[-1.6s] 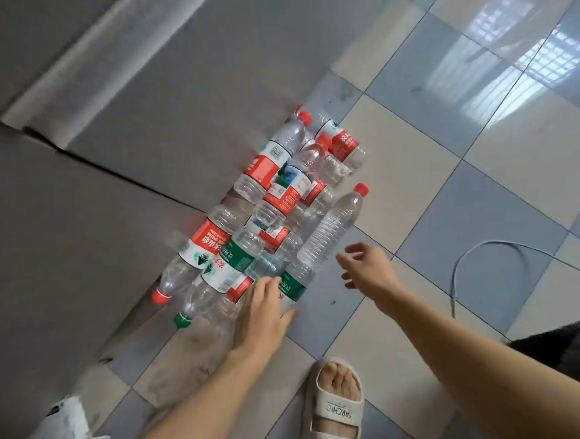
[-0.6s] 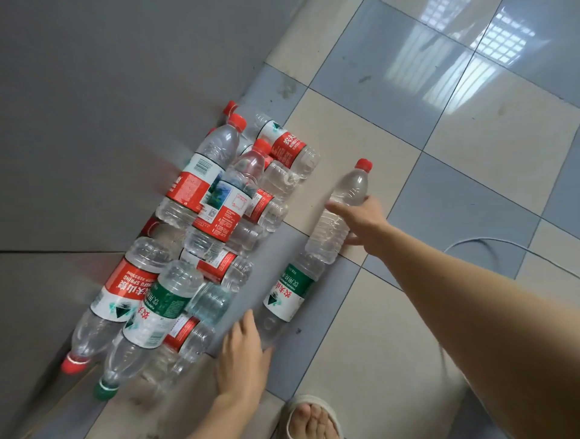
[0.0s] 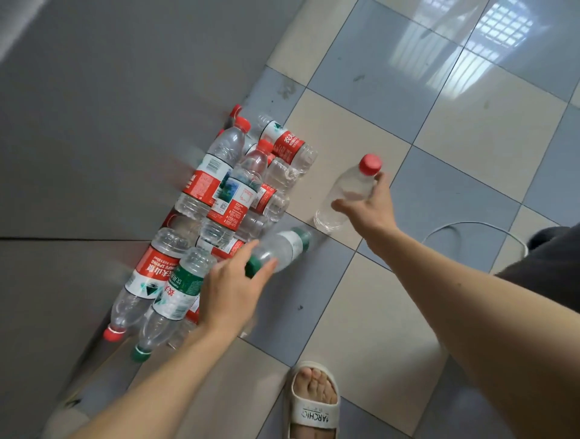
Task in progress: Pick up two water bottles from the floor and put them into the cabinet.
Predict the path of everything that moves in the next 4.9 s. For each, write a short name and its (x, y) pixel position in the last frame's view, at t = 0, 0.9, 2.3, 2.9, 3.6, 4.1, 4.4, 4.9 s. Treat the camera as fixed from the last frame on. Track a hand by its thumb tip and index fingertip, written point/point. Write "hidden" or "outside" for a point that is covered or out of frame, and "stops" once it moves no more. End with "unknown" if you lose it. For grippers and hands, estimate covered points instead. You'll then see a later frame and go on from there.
green-capped bottle with green label: (283, 249) (271, 237) hidden hidden hidden hidden hidden hidden
unlabeled red-capped bottle: (347, 195) (335, 207) hidden hidden hidden hidden hidden hidden
left hand: (274, 259)/(257, 237) (291, 253)/(267, 219) unknown
right hand: (334, 204)/(362, 178) (318, 229)/(330, 204) unknown

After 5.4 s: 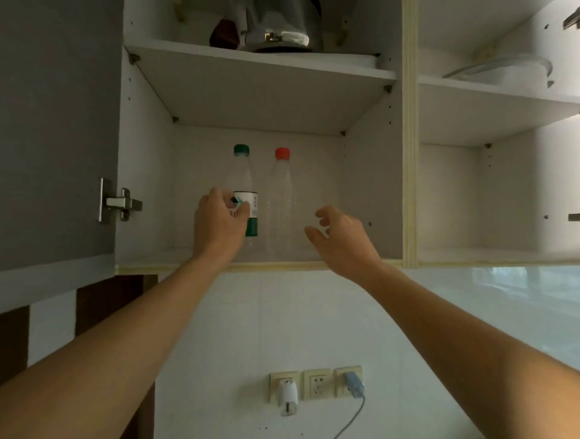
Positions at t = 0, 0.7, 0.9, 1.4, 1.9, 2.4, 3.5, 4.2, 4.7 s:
left hand: (245, 202)/(233, 195) outside outside unknown
right hand: (307, 225)/(316, 212) outside outside unknown

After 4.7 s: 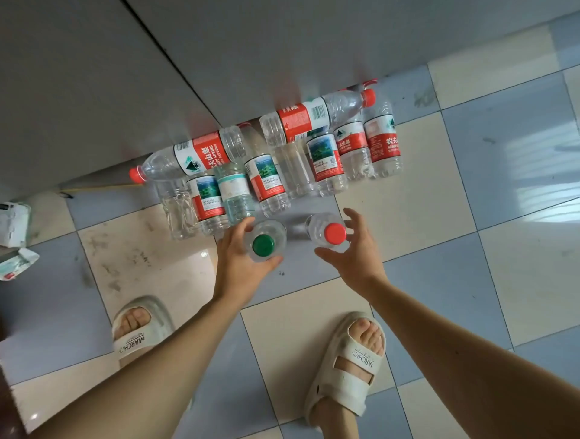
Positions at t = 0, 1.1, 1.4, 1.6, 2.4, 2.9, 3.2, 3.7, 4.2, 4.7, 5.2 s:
green-capped bottle with green label: (266, 240) (253, 175) hidden hidden hidden hidden hidden hidden hidden hidden hidden
red-capped bottle with blue picture label: (324, 230) (407, 187) hidden hidden hidden hidden hidden hidden hidden hidden hidden
left hand: (283, 258)/(255, 219) (306, 218)/(247, 154) unknown
right hand: (315, 252)/(342, 210) (346, 230)/(382, 172) unknown

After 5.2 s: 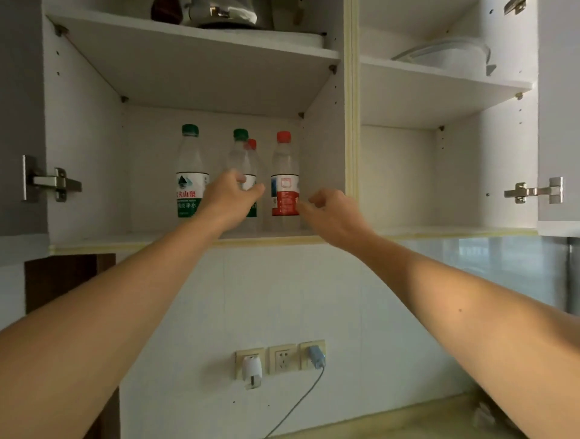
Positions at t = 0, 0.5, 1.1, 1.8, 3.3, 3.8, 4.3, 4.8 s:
left hand: (264, 180)/(249, 182) (286, 344)/(287, 398) outside outside outside outside outside unknown
right hand: (299, 199)/(309, 206) (372, 349)/(364, 390) outside outside outside outside outside unknown

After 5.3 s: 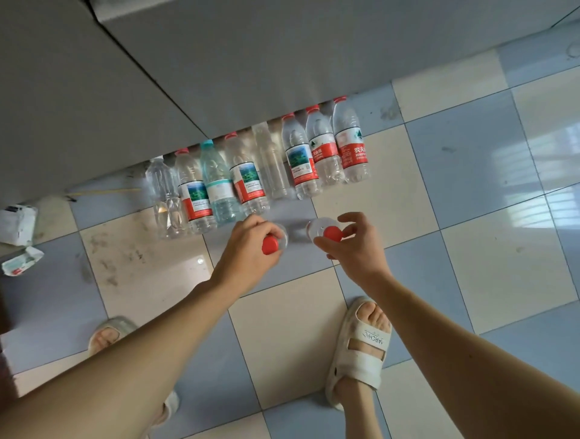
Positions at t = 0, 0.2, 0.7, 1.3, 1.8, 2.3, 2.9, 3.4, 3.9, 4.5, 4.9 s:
red-capped bottle with red label: (275, 239) (272, 236) (273, 235) (214, 202) hidden hidden hidden hidden hidden hidden hidden
red-capped bottle with red label: (324, 232) (325, 232) (325, 230) (310, 183) hidden hidden hidden hidden hidden hidden hidden
left hand: (279, 250)/(282, 239) (290, 250)/(274, 214) (289, 250)/(269, 220) (256, 237)/(225, 203) unknown
right hand: (315, 238)/(337, 219) (318, 252)/(343, 219) (309, 247)/(321, 221) (278, 223)/(304, 169) unknown

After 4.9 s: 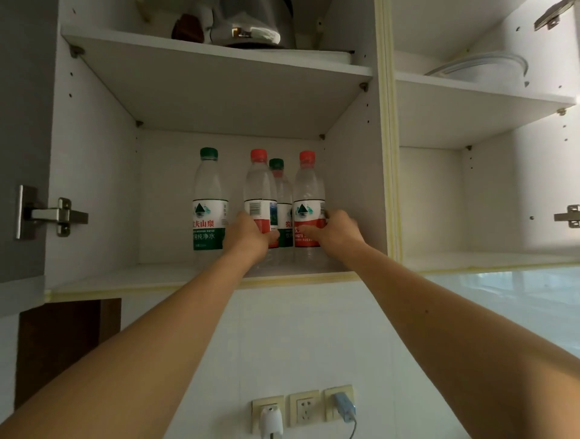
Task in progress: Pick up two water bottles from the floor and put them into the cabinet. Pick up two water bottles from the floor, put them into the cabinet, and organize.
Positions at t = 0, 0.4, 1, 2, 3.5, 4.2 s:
left hand: (278, 233)/(258, 219) (295, 212)/(274, 201) (452, 429)/outside unknown
right hand: (300, 227)/(311, 223) (347, 234)/(350, 229) outside unknown

